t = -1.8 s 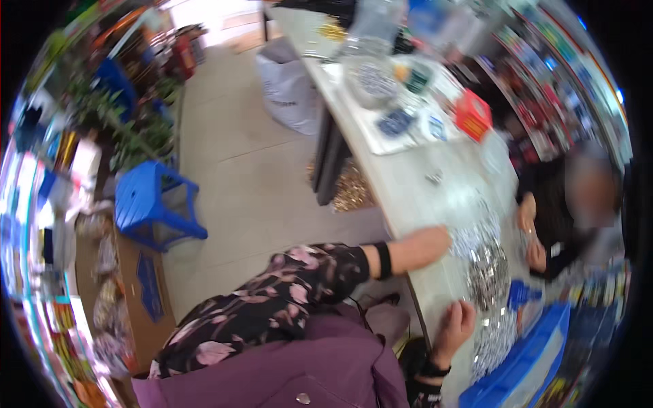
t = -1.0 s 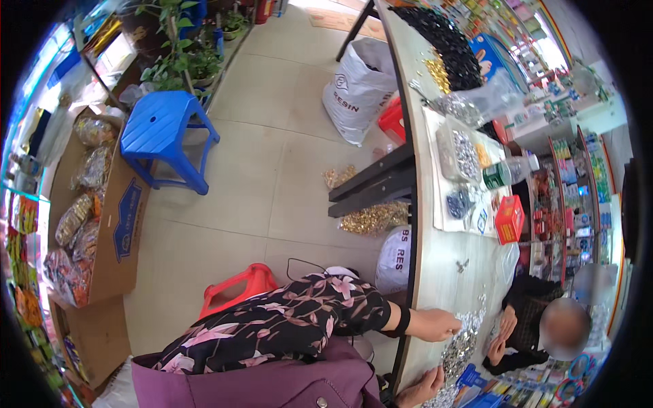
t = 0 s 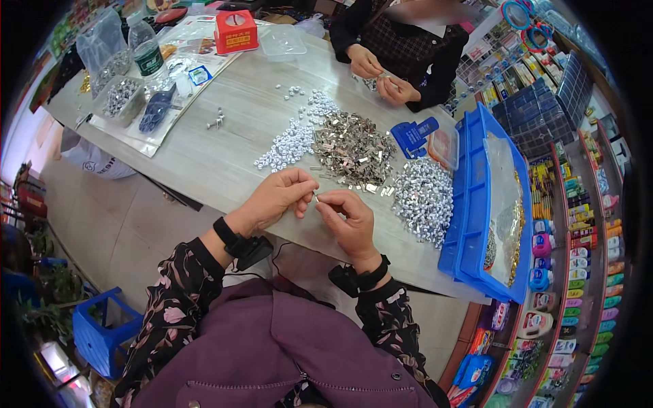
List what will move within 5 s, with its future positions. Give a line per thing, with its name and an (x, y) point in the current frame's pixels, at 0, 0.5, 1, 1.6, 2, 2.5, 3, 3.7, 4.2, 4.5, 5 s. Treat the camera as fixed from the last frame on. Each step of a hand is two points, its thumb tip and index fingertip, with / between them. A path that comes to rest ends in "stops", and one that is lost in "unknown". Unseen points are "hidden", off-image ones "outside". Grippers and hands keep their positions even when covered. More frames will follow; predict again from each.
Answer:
left hand: (313, 182)/(314, 188) (314, 190)/(314, 193) (316, 199)/(314, 200) (316, 206)/(313, 198) (310, 206)/(308, 197) (315, 212)/(312, 201) (283, 177)/(280, 170) (284, 176)/(279, 171) (313, 195)/(313, 198) (309, 192)/(312, 194) (317, 210)/(316, 206)
right hand: (322, 208)/(322, 199) (320, 206)/(322, 200) (319, 211)/(322, 206) (313, 203)/(318, 199) (325, 213)/(328, 202) (333, 189)/(336, 178) (333, 188)/(339, 188) (340, 196)/(346, 193) (320, 219)/(320, 211) stops

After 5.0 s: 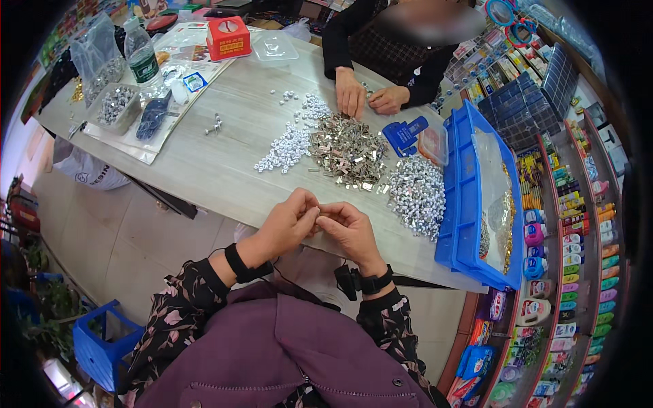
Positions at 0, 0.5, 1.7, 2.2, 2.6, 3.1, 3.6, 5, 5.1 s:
left hand: (317, 211)/(316, 207) (290, 177)/(286, 169) (302, 189)/(307, 186) (306, 197)/(311, 196) (302, 194)/(308, 194) (313, 209)/(312, 202) (291, 171)/(290, 165) (306, 199)/(309, 199) (306, 199)/(309, 199)
right hand: (324, 218)/(322, 211) (327, 208)/(331, 198) (331, 199)/(333, 193) (320, 216)/(316, 211) (320, 212)/(317, 205) (320, 213)/(319, 204) (327, 200)/(329, 190) (318, 220)/(319, 211) (319, 220)/(319, 212)

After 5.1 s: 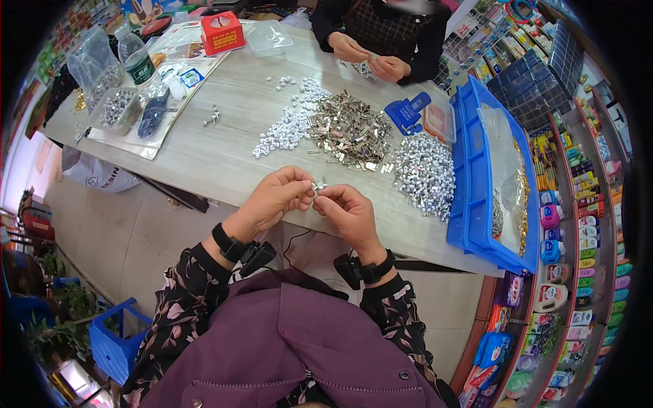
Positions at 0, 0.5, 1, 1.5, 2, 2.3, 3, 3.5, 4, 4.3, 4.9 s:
small metal clip with white bead: (314, 191) (316, 188) (307, 186) (297, 183) stops
small metal clip with white bead: hidden hidden hidden hidden hidden (333, 191) (321, 197) (319, 189) (317, 188) hidden hidden
left hand: (306, 182)/(309, 182) (317, 193)/(315, 190) (319, 193)/(317, 190) (290, 173)/(284, 163) (261, 161)/(256, 155) (256, 162)/(254, 158) (297, 178)/(296, 179) (309, 178)/(317, 179) (309, 184)/(313, 185) (319, 198)/(316, 192) (279, 155)/(277, 150)
right hand: (321, 202)/(320, 194) (323, 200)/(322, 192) (321, 202)/(322, 194) (364, 182)/(368, 173) (365, 183)/(368, 181) (339, 198)/(340, 192) (326, 205)/(327, 198) (326, 201)/(326, 193) (322, 200)/(321, 192) (324, 202)/(323, 194) (341, 187)/(344, 180)

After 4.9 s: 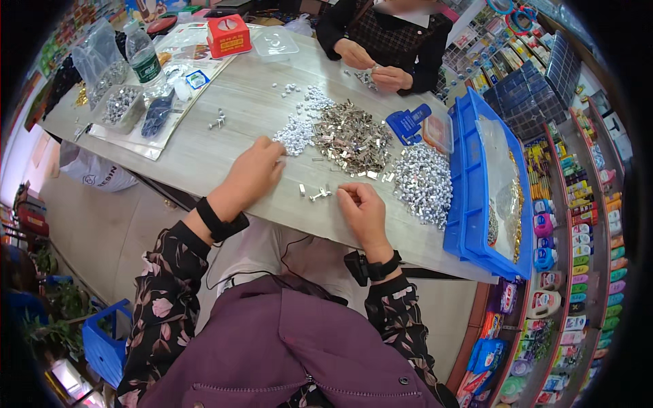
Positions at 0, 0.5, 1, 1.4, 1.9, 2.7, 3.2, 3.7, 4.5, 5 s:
small metal clip with white bead: hidden (370, 181) (359, 189) (348, 196) (333, 207) (343, 202) (349, 199) stops
left hand: (283, 161)/(281, 156) (276, 167)/(274, 163) (324, 206)/(321, 206) (336, 204)/(339, 205) (328, 197)/(330, 198) (336, 216)/(330, 207) (264, 167)/(261, 161) (259, 164)/(256, 159) (338, 220)/(337, 216) (342, 207)/(342, 206)
right hand: (342, 194)/(346, 188) (372, 188)/(376, 181) (364, 192)/(369, 188) (361, 197)/(359, 195) (338, 215)/(338, 209) (335, 217)/(336, 212) (360, 197)/(363, 190) (370, 197)/(375, 185) (368, 191)/(374, 182) (366, 198)/(368, 194)

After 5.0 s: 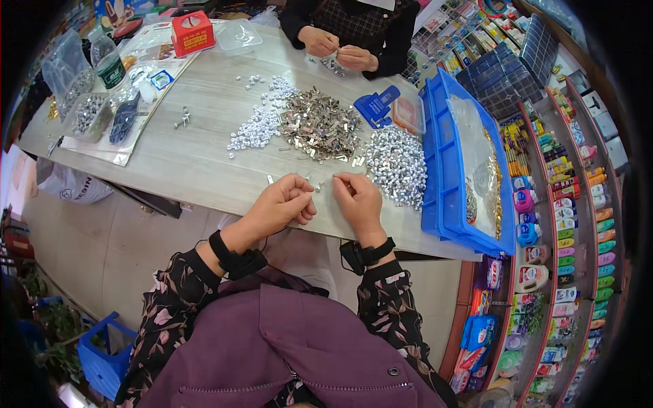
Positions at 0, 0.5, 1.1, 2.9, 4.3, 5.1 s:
small metal clip with white bead: hidden (308, 199) (310, 199) hidden (258, 170) (258, 170)
left hand: (311, 195)/(312, 194) (302, 190)/(306, 191) (307, 200)/(310, 196) (257, 173)/(251, 170) (254, 153)/(257, 146) (250, 152)/(245, 150)
right hand: (337, 184)/(339, 180) (315, 207)/(312, 198) (315, 208)/(314, 201) (348, 183)/(358, 163) (357, 185)/(360, 181) (361, 185)/(363, 182)

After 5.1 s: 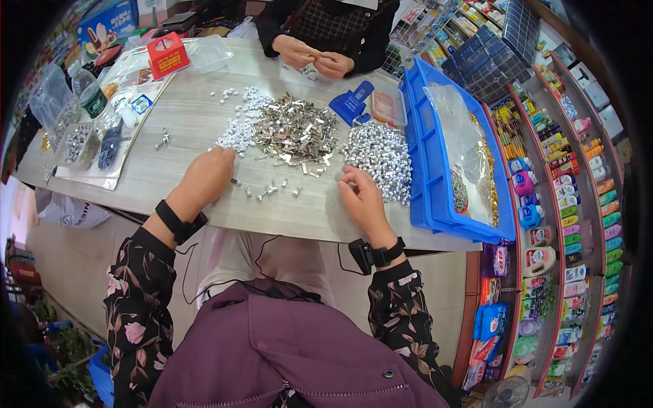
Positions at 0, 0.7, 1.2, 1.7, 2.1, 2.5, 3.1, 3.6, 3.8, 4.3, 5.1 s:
small metal clip with white bead: hidden (302, 203) (294, 208) (293, 205) hidden hidden hidden (267, 199) (267, 199) (267, 199) hidden
small metal clip with white bead: hidden hidden hidden hidden hidden hidden (314, 174) (310, 183) (308, 186) (302, 193) (291, 208)
left hand: (229, 165)/(224, 164) (283, 208)/(286, 210) (290, 206)/(295, 200) (287, 203)/(292, 201) (293, 207)/(293, 202) (293, 207)/(291, 202) (274, 207)/(272, 201) (223, 171)/(222, 162) (228, 171)/(228, 164) (217, 169)/(216, 166) (284, 199)/(285, 200)
right hand: (342, 185)/(344, 182) (308, 210)/(311, 204) (301, 218)/(300, 213) (299, 218)/(297, 213) (298, 216)/(298, 209) (293, 214)/(294, 204) (317, 191)/(319, 174) (309, 188)/(312, 183) (309, 187)/(312, 183) (312, 190)/(313, 187) (300, 220)/(298, 214)

